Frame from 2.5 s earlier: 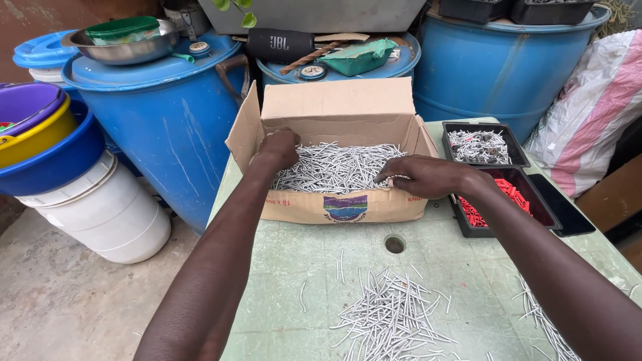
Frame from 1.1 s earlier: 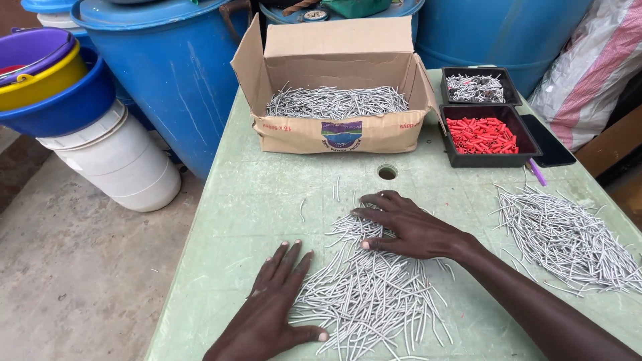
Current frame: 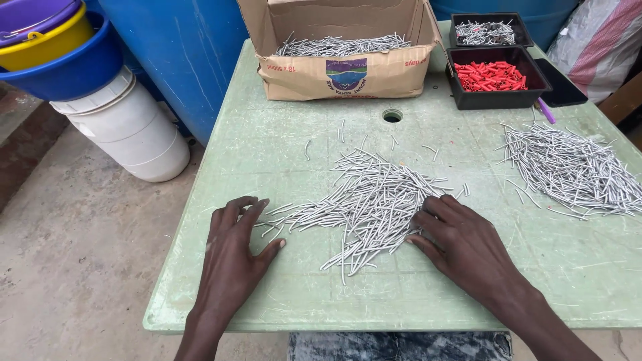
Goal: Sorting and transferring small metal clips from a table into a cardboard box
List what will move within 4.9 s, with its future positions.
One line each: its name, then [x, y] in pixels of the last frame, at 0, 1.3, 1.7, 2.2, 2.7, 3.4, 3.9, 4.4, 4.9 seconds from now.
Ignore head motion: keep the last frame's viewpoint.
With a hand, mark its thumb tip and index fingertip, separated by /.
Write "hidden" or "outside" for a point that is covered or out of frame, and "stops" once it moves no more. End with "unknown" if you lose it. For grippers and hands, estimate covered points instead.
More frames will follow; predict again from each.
pile of grey metal clips: [371, 204] [380, 200] [382, 198] [382, 199] [379, 212] [387, 201] stops
handful of grey metal clips: hidden hidden hidden [389, 188] [394, 177] [389, 121] [342, 72] [316, 18] hidden
left hand: [282, 242]/[266, 200] [361, 247]/[344, 190] [371, 236]/[372, 170] [378, 227]/[379, 171] [388, 208]/[392, 151] [383, 150]/[382, 90] [342, 99]/[338, 44] [307, 32]/[316, 12] [283, 19]/[299, 4]
right hand: [408, 237]/[418, 229] [406, 235]/[422, 192] [411, 227]/[421, 168] [393, 224]/[406, 170] [397, 210]/[402, 157] [395, 150]/[391, 99] [352, 94]/[346, 49] [327, 22]/[317, 1] [318, 61]/[295, 71]

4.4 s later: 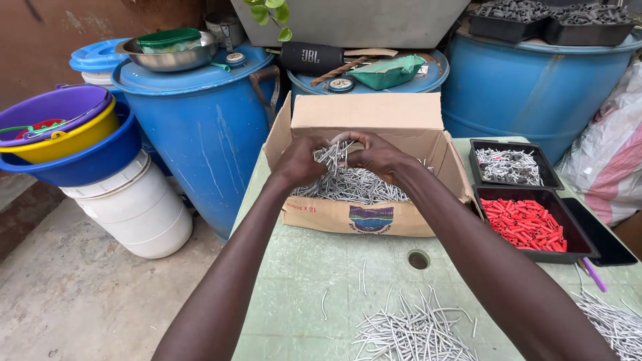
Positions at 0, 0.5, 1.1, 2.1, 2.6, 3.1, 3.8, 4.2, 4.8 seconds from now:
pile of grey metal clips: [413, 333] [413, 333] [413, 333] [413, 333] [413, 333] outside [394, 348] [381, 344] [402, 359]
left hand: [324, 171]/[334, 151] [301, 167]/[318, 151] [324, 309]/[330, 273] outside/[321, 310] [342, 351]/[352, 295] outside/[377, 335] [354, 345]/[371, 325] [344, 336]/[354, 316] outside/[381, 355]
right hand: [345, 166]/[336, 143] [334, 199]/[309, 208] [446, 311]/[422, 274] outside/[487, 348] outside/[474, 342] outside/[443, 343] outside outside/[409, 355] outside

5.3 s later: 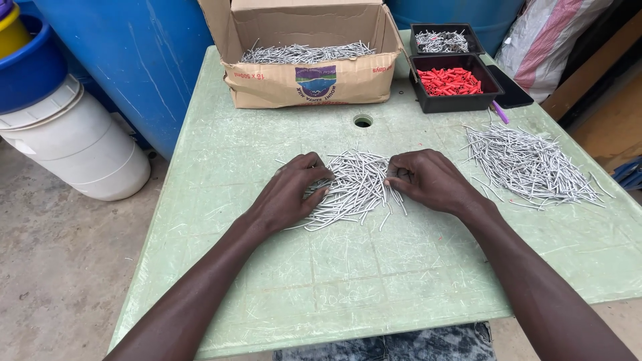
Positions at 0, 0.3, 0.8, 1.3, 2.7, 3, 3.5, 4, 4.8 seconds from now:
bent grey metal clip: hidden hidden [349, 152] [361, 138] [364, 137] [365, 146] [356, 139] [354, 146] [350, 140]
left hand: [325, 191]/[332, 181] [326, 188]/[340, 179] [322, 184]/[336, 172] [344, 148]/[348, 152] [356, 141]/[357, 149] [363, 143]/[371, 151] [357, 147]/[360, 150] [355, 147]/[358, 148] [349, 135]/[354, 141]
right hand: [389, 183]/[393, 185] [390, 161]/[386, 163] [357, 152]/[354, 151] [380, 145]/[377, 125] [374, 131]/[374, 140] [382, 133]/[381, 138] [348, 167]/[356, 130] [351, 160]/[357, 138] [352, 146]/[357, 150]

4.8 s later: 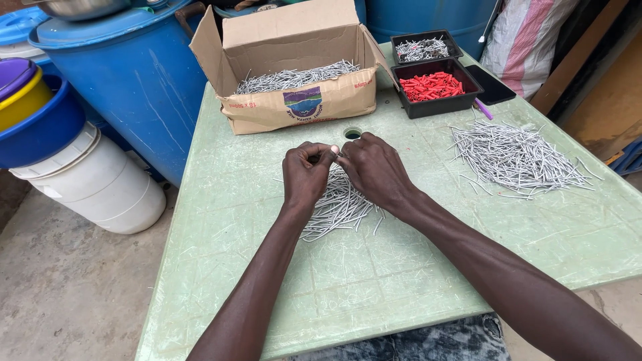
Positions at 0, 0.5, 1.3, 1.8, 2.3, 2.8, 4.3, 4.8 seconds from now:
bent grey metal clip: [338, 152] [341, 147] [347, 149] [345, 153] [349, 167] [360, 186] [345, 104] [326, 105]
left hand: [336, 148]/[341, 153] [343, 146]/[345, 151] [338, 156]/[340, 169] [337, 158]/[343, 160] [340, 171]/[350, 177] [330, 186]/[349, 191] [334, 104]/[344, 111] [328, 106]/[333, 98]
right hand: [341, 158]/[347, 161] [347, 154]/[344, 168] [354, 152]/[359, 160] [352, 155]/[355, 165] [365, 172]/[363, 177] [383, 187]/[383, 192] [355, 108]/[352, 108] [323, 117]/[314, 125]

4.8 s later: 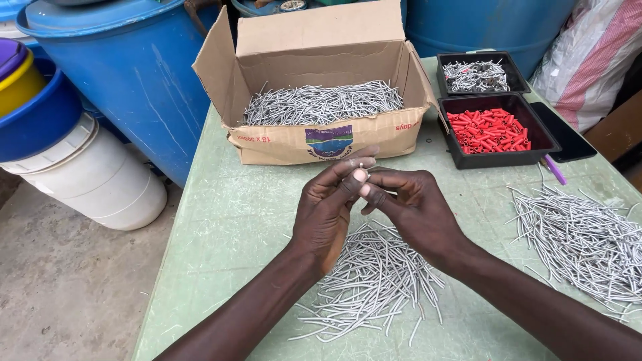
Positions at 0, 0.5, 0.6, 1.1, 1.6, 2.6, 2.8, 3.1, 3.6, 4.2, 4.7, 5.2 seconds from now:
pile of grey metal clips: [373, 279] [373, 279] [373, 279] [373, 279] [373, 279] [373, 279] [373, 279] [382, 276] [381, 273] [383, 274] [381, 261] [374, 249]
bent grey metal clip: [362, 170] [345, 185] [346, 185] [262, 74] hidden hidden hidden hidden hidden hidden hidden hidden
left hand: [365, 174]/[373, 160] [343, 178]/[352, 163] [331, 181]/[335, 158] [318, 194]/[323, 177] [329, 223]/[335, 202] [320, 281]/[321, 236] [342, 348]/[324, 240] [361, 330]/[363, 235] [364, 313]/[363, 242] [375, 294]/[375, 243] [375, 275]/[378, 225] [362, 267]/[362, 215]
right hand: [357, 186]/[344, 193] [346, 183]/[331, 196] [344, 186]/[333, 199] [258, 59]/[259, 75] [404, 231]/[390, 198] [448, 266]/[427, 237] [419, 309]/[422, 239] [413, 323]/[399, 247] [398, 309]/[394, 254] [396, 292]/[388, 239] [395, 276]/[385, 222] [383, 267]/[372, 218]

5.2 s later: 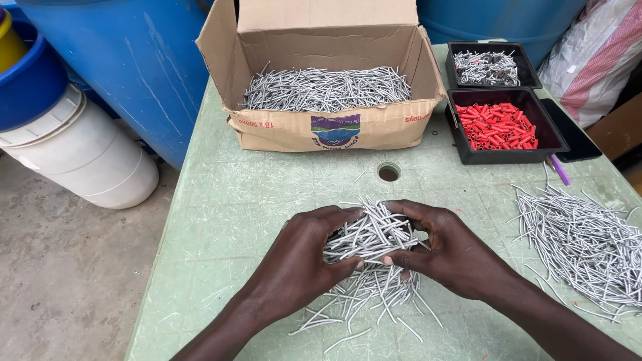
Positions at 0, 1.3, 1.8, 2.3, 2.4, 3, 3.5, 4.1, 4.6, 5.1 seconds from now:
pile of grey metal clips: [371, 241] [373, 261] [373, 261] [373, 261] [373, 261] [373, 273] [362, 277] [368, 281] [365, 279] [372, 272]
left hand: [363, 262]/[365, 209] [297, 109]/[315, 98] [299, 86]/[304, 74] [326, 197]/[329, 197] [328, 202]/[330, 203] [359, 314]/[350, 232] [350, 338]/[358, 246] [349, 301]/[361, 268] [351, 319]/[339, 277] [360, 292]/[361, 259]
right hand: [383, 261]/[373, 211] [339, 99]/[321, 83] [373, 101]/[365, 90] [369, 190]/[370, 186] [380, 194]/[381, 194] [380, 331]/[379, 231] [386, 298]/[359, 249] [378, 300]/[366, 260] [385, 317]/[372, 258] [377, 287]/[372, 270]

